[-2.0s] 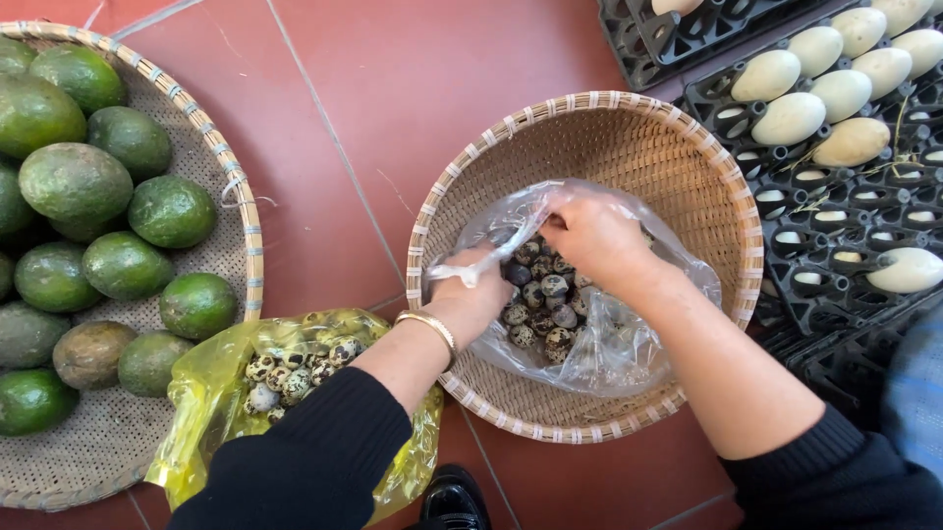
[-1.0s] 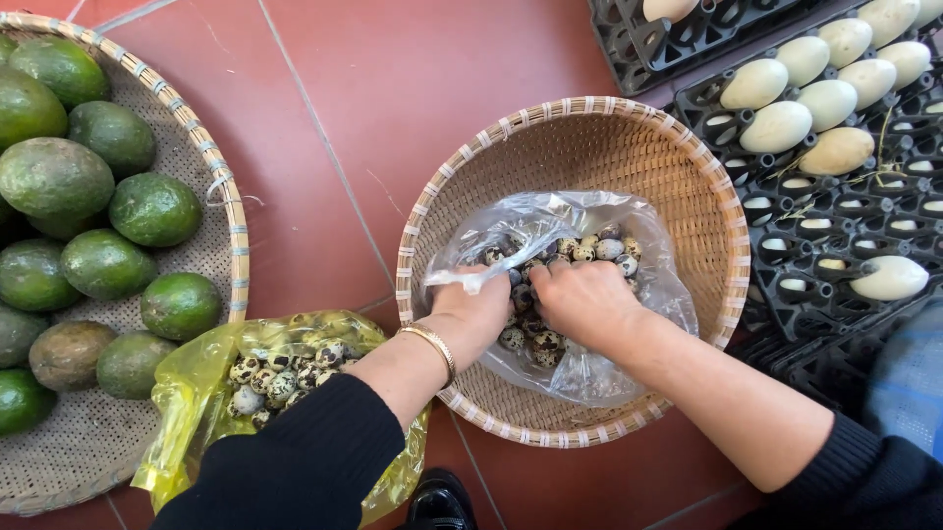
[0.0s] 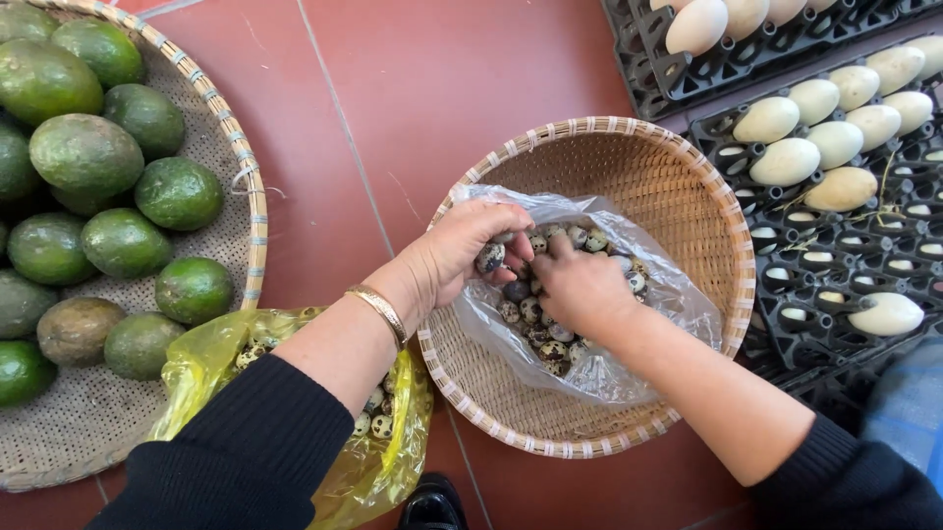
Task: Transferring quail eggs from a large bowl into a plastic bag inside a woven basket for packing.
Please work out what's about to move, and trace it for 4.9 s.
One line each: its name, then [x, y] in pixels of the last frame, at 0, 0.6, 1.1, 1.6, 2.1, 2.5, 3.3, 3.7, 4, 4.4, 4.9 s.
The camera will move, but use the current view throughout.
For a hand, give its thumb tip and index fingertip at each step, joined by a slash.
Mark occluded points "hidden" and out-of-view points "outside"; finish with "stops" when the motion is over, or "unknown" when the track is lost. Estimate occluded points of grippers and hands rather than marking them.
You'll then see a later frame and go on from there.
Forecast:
clear plastic bag of quail eggs: [578, 294] [577, 287] [588, 302] [576, 302] [585, 308] [585, 308] [585, 308] [585, 308] [587, 307] [591, 312] [581, 308]
handful of speckled quail eggs: [492, 255] hidden hidden hidden [330, 425] [281, 404] hidden hidden hidden hidden hidden
handful of speckled quail eggs: hidden hidden hidden hidden [534, 321] [401, 448] hidden hidden hidden hidden hidden
left hand: [530, 222]/[532, 222] [533, 256]/[523, 233] [514, 402]/[492, 405] [507, 427]/[500, 419] [374, 385]/[392, 389] [294, 368]/[296, 367] [251, 385]/[241, 385] [259, 403]/[250, 394] [431, 498]/[447, 465] [516, 363]/[510, 366] [534, 294]/[513, 307]
right hand: [548, 298]/[548, 266] [606, 254]/[608, 262] [610, 350]/[598, 359] [547, 308]/[555, 314] [529, 331]/[537, 313] [387, 457]/[372, 428] [271, 421]/[279, 419] [374, 414]/[383, 423] [626, 338]/[638, 356] [639, 376]/[646, 376] [567, 287]/[568, 271]

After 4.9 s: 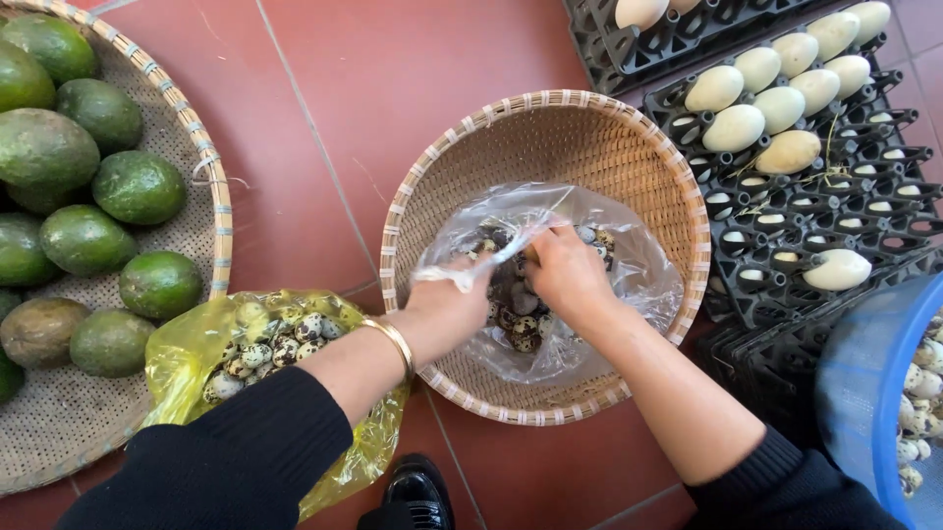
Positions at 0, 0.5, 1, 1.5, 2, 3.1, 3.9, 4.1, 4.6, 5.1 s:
clear plastic bag of quail eggs: [545, 283] [544, 261] [556, 266] [555, 276] [560, 273] [551, 270] [544, 267] [553, 267] [550, 252] [553, 265]
left hand: [495, 269]/[478, 285] [469, 227]/[466, 177] [494, 252]/[505, 230] [512, 354]/[519, 362] [543, 301]/[545, 284] [501, 205]/[511, 202] [505, 227]/[504, 236] [523, 223]/[510, 227] [542, 197]/[547, 205] [548, 276]/[544, 275]
right hand: [532, 264]/[533, 249] [599, 265]/[597, 263] [605, 236]/[588, 225] [580, 256]/[574, 241] [598, 246]/[608, 246] [544, 265]/[546, 256] [601, 238]/[584, 214] [568, 219]/[567, 220] [586, 212]/[575, 199] [628, 285]/[637, 291]

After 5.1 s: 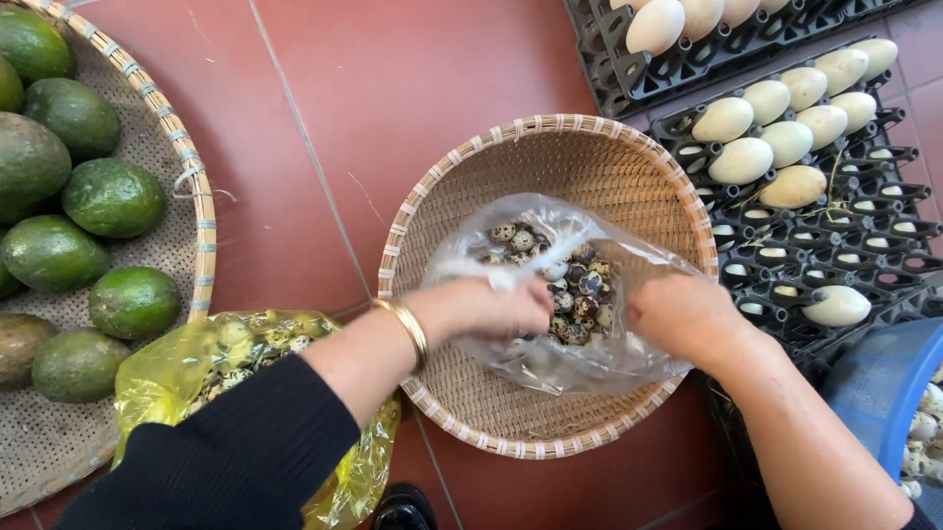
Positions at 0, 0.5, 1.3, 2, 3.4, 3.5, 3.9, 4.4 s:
clear plastic bag of quail eggs: [557, 294] [562, 299] [544, 312] [539, 309] [551, 306] [555, 311] stops
handful of speckled quail eggs: hidden hidden hidden hidden hidden hidden [568, 349] [534, 363]
left hand: [554, 310]/[549, 308] [543, 389]/[548, 375] [473, 270]/[463, 240] [453, 280]/[460, 293] [502, 399]/[510, 410] [493, 424]/[498, 443] [471, 452]/[475, 461] [440, 434]/[453, 433]
right hand: [631, 316]/[639, 322] [578, 293]/[595, 277] [527, 395]/[506, 378] [526, 306]/[514, 300] [557, 361]/[562, 370] [574, 396]/[583, 399] [572, 356]/[559, 346] [533, 362]/[522, 352]

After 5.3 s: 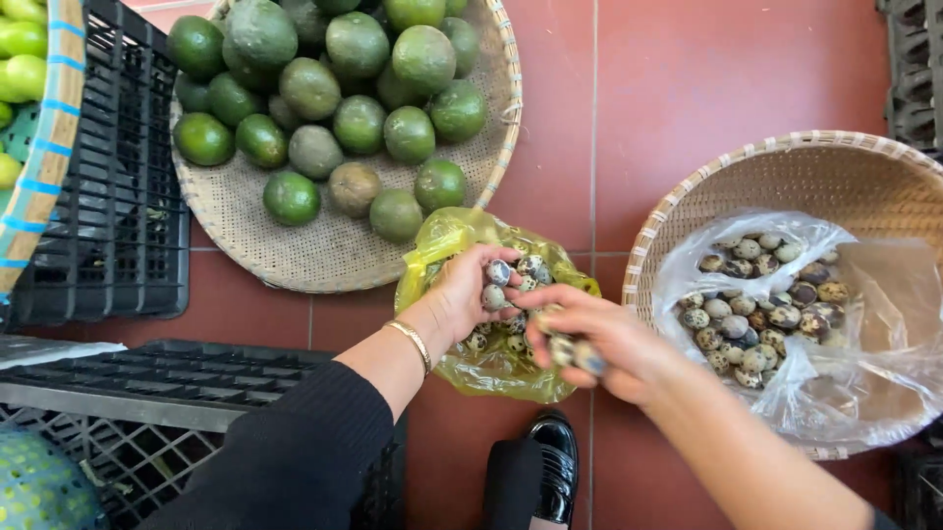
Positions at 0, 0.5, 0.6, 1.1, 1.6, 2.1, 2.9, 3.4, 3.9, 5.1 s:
clear plastic bag of quail eggs: [781, 321] [781, 321] [781, 321] [781, 321] [782, 319] [765, 324] [767, 316] [775, 299] [773, 293] [770, 309]
left hand: [491, 245]/[515, 255] [490, 260]/[479, 273] [488, 259]/[473, 276] [484, 269]/[476, 268] [565, 338]/[565, 299] [742, 406]/[720, 403] [712, 348]/[711, 360] [714, 270]/[712, 284] [716, 258]/[707, 274] [731, 325]/[703, 332]
right hand: [554, 318]/[528, 300] [483, 301]/[480, 301] [485, 303]/[478, 296] [499, 328]/[492, 307] [816, 346]/[825, 357] [821, 398]/[824, 390] [773, 321]/[787, 318] [751, 308]/[759, 300] [768, 307]/[775, 284] [751, 328]/[743, 329]

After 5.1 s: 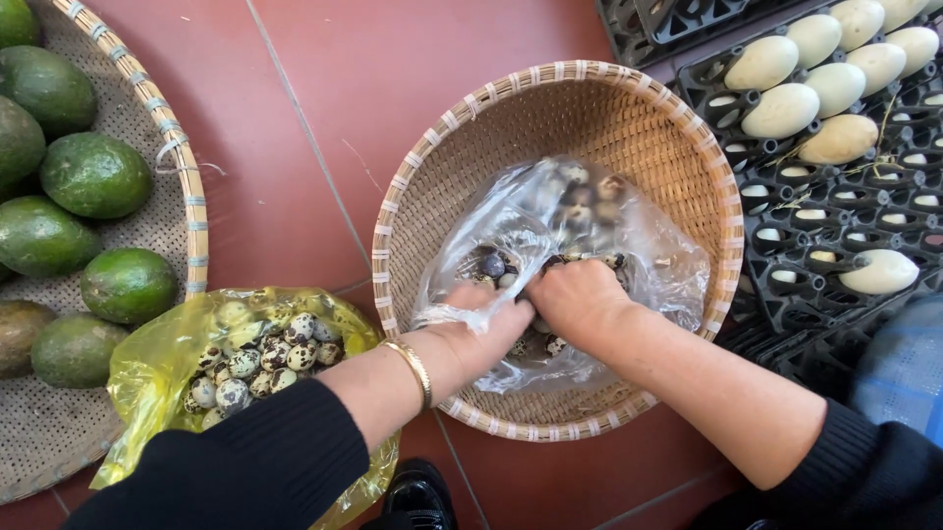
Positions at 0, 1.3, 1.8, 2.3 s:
handful of speckled quail eggs: hidden hidden [551, 321] [360, 454]
handful of speckled quail eggs: hidden hidden [570, 277] [536, 307]
left hand: [527, 309]/[511, 318] [558, 303]/[555, 315] [548, 338]/[550, 319] [385, 417]/[419, 416]
right hand: [551, 295]/[547, 296] [588, 286]/[587, 281] [574, 291]/[575, 270] [542, 280]/[493, 261]

